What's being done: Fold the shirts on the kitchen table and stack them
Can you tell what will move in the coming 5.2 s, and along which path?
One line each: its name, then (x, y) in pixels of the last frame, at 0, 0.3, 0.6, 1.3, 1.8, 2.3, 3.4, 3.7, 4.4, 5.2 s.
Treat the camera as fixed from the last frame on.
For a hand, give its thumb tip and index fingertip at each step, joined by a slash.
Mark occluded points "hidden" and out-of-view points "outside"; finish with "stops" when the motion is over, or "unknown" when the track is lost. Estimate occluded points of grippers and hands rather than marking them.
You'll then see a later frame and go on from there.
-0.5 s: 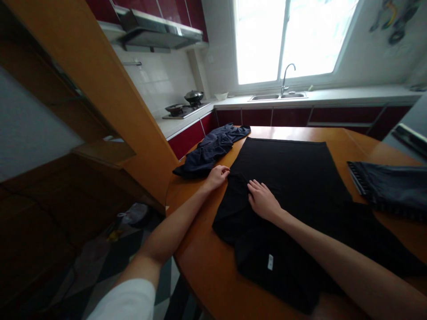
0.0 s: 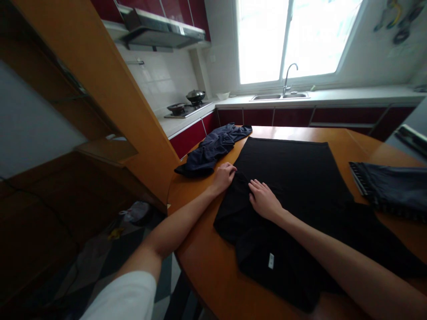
left hand: (235, 172)/(237, 172) (241, 183)/(246, 175) (245, 188)/(246, 175) (222, 228)/(238, 214) (227, 273)/(246, 250) (239, 287)/(260, 250) (226, 227)/(237, 207) (241, 184)/(247, 174) (244, 184)/(247, 174) (246, 184)/(246, 171)
right hand: (251, 194)/(247, 184) (251, 195)/(245, 185) (251, 194)/(245, 184) (251, 194)/(246, 185) (250, 194)/(246, 185) (250, 194)/(246, 184) (250, 194)/(246, 184) (250, 195)/(245, 184) (250, 194)/(246, 185) (283, 181)/(275, 170)

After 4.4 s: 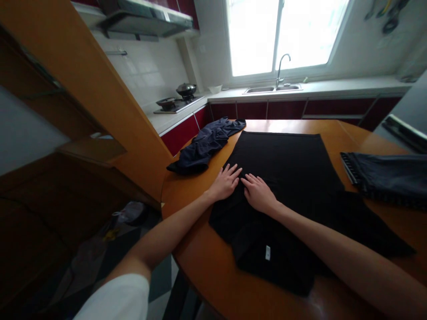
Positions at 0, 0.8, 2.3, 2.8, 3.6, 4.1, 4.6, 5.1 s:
black polo shirt: (286, 194) (286, 194) (280, 185) (277, 185) (273, 185) stops
left hand: (239, 179)/(242, 169) (242, 178)/(241, 165) (326, 183)/(316, 176) (319, 199)/(330, 186) (316, 199)/(323, 189) (318, 200)/(324, 189) (315, 200)/(319, 188) (319, 205)/(321, 189)
right hand: (246, 188)/(241, 179) (278, 173)/(270, 163) (344, 177)/(335, 179) (333, 182)/(325, 176) (348, 175)/(341, 177) (334, 184)/(336, 186) (326, 196)/(318, 182) (332, 204)/(342, 190)

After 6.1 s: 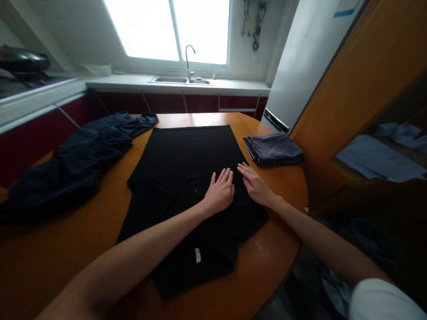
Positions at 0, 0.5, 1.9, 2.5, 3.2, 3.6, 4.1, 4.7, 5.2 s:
left hand: (233, 185)/(233, 172) (232, 175)/(232, 168) (223, 194)/(231, 196) (217, 191)/(224, 193) (220, 194)/(232, 185) (184, 152)/(192, 148) (163, 181)/(171, 179) (149, 179)/(160, 177) (168, 185)/(175, 176)
right hand: (244, 178)/(234, 166) (264, 191)/(257, 180) (269, 229)/(261, 224) (272, 227)/(262, 215) (262, 232)/(251, 211) (271, 206)/(265, 188) (235, 177)/(230, 177) (214, 188)/(217, 189) (211, 187)/(213, 186)

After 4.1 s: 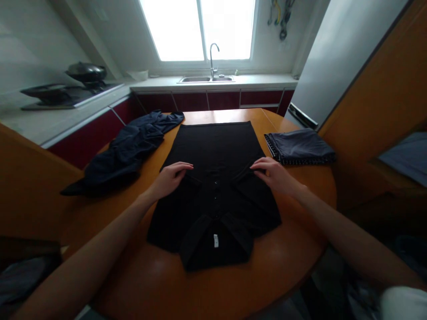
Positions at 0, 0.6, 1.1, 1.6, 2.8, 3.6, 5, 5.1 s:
left hand: (188, 171)/(195, 170) (176, 169)/(185, 168) (192, 176)/(198, 169) (201, 182)/(206, 172) (192, 177)/(195, 166) (195, 178)/(199, 170) (198, 180)/(196, 168) (198, 181)/(196, 168)
right hand: (254, 173)/(249, 172) (233, 182)/(235, 183) (230, 181)/(231, 180) (241, 161)/(240, 151) (238, 174)/(235, 174) (232, 177)/(230, 175) (238, 183)/(240, 166) (237, 186)/(240, 167)

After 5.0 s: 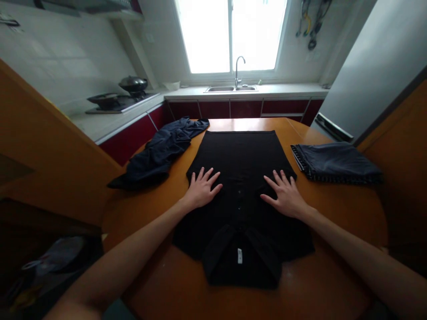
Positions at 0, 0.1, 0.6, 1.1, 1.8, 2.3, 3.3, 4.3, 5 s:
left hand: (221, 185)/(219, 173) (221, 186)/(219, 173) (218, 183)/(205, 170) (211, 177)/(201, 164) (224, 191)/(225, 176) (209, 309)/(239, 234) (215, 217)/(210, 227) (242, 260)/(247, 221) (222, 254)/(220, 220)
right hand: (262, 194)/(264, 175) (260, 197)/(264, 177) (256, 186)/(261, 172) (270, 177)/(276, 166) (256, 201)/(249, 183) (273, 306)/(251, 242) (269, 220)/(261, 217) (245, 251)/(238, 218) (257, 248)/(251, 217)

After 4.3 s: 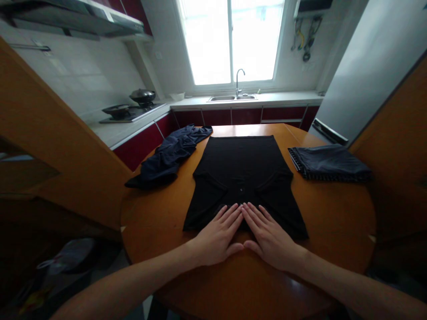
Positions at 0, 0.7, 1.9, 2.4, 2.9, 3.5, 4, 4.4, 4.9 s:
left hand: (244, 246)/(248, 212) (227, 241)/(224, 211) (214, 238)/(215, 211) (230, 232)/(238, 205) (232, 228)/(240, 206) (238, 238)/(249, 214) (240, 242)/(249, 213) (240, 241)/(249, 213) (225, 245)/(225, 214)
right hand: (247, 238)/(240, 209) (257, 236)/(252, 208) (298, 214)/(308, 190) (258, 235)/(249, 207) (258, 226)/(247, 209) (258, 227)/(247, 209) (255, 255)/(250, 216) (275, 254)/(269, 221) unknown

